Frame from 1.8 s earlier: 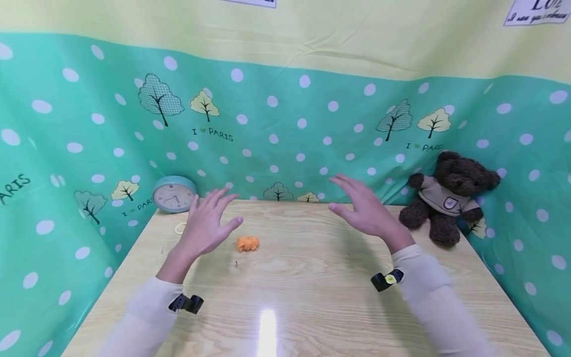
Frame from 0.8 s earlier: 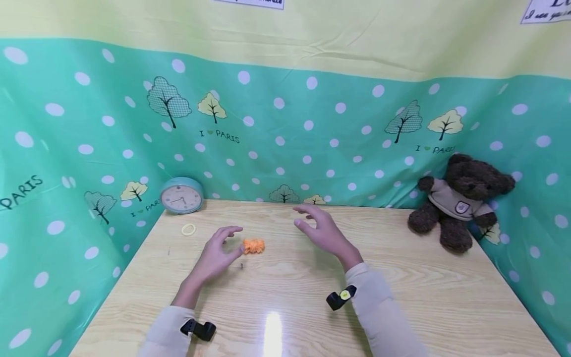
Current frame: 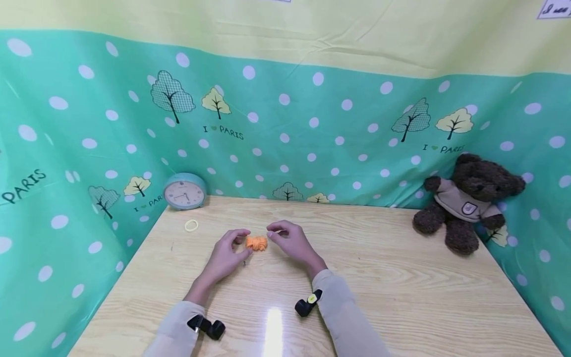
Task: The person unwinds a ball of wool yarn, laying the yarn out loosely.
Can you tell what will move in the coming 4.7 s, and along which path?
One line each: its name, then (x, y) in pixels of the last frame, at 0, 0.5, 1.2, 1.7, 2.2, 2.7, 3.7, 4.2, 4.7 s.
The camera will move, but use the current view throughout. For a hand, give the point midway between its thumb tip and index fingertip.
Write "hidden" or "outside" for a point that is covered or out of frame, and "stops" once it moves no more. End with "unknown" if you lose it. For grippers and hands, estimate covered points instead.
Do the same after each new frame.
small orange yarn ball: (256, 243) (254, 244) (255, 244) (257, 245) (262, 238) (273, 235) (271, 234) (268, 232) (266, 231)
left hand: (247, 243) (247, 246) (248, 246) (249, 245) (252, 240) (264, 240) (261, 238) (258, 236) (255, 234)
right hand: (263, 232) (257, 239) (257, 242) (263, 240) (283, 239) (307, 247) (342, 236) (354, 231) (368, 226)

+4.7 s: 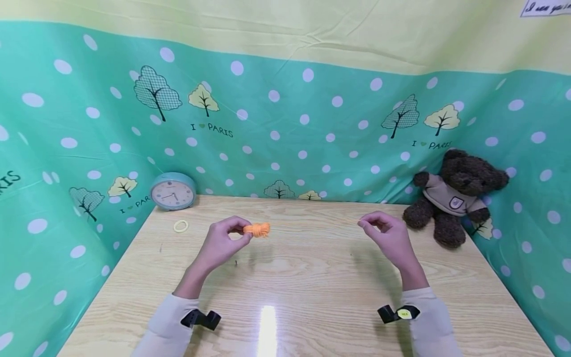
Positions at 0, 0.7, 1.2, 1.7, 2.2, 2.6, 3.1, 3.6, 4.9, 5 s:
small orange yarn ball: (257, 230) (254, 227) (253, 228) (251, 226) (250, 225) (247, 224) (247, 224) (244, 223) stops
left hand: (247, 234) (245, 232) (244, 231) (241, 229) (240, 228) (237, 228) (236, 227) (233, 226) (229, 224) (228, 224)
right hand: (359, 223) (375, 218) (387, 216) (397, 215) (412, 213) (423, 219) (432, 227) (442, 235) (469, 253) (470, 253)

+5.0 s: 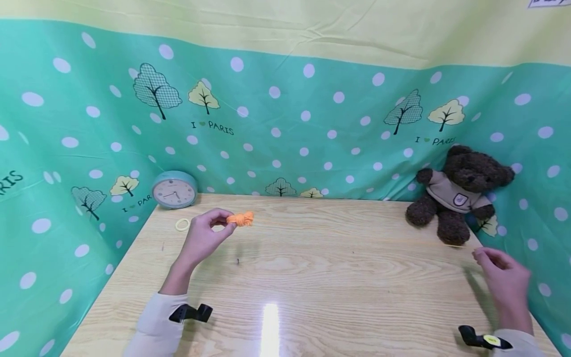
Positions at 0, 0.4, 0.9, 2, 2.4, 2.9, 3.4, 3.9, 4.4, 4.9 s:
right hand: (475, 251) (472, 254) (487, 257) (461, 255) (426, 230) (367, 213) (318, 219) (284, 233) (269, 245) (273, 247)

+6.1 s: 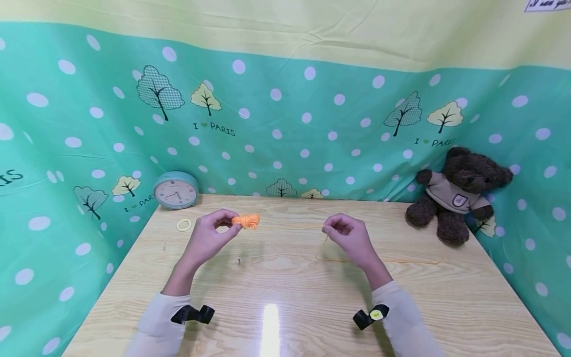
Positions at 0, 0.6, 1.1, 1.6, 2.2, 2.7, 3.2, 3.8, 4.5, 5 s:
right hand: (322, 229) (345, 226) (360, 227) (380, 221) (401, 223) (411, 222) (425, 220) (437, 224) (450, 233) (463, 241)

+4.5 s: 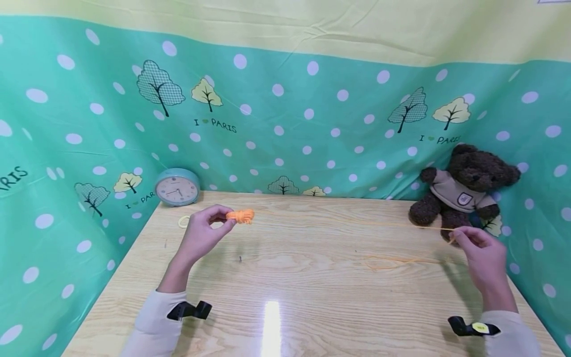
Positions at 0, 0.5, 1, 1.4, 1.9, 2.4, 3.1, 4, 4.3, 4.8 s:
right hand: (455, 232) (468, 240) (474, 249) (481, 252) (473, 257) (477, 253) (414, 221) (322, 219) (298, 225) (274, 239)

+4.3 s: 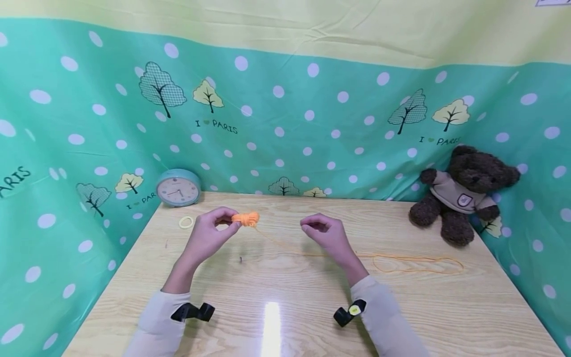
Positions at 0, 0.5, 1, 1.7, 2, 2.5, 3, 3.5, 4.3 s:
right hand: (299, 226) (275, 240) (272, 245) (293, 230) (307, 222) (323, 215) (343, 207) (357, 205) (379, 211)

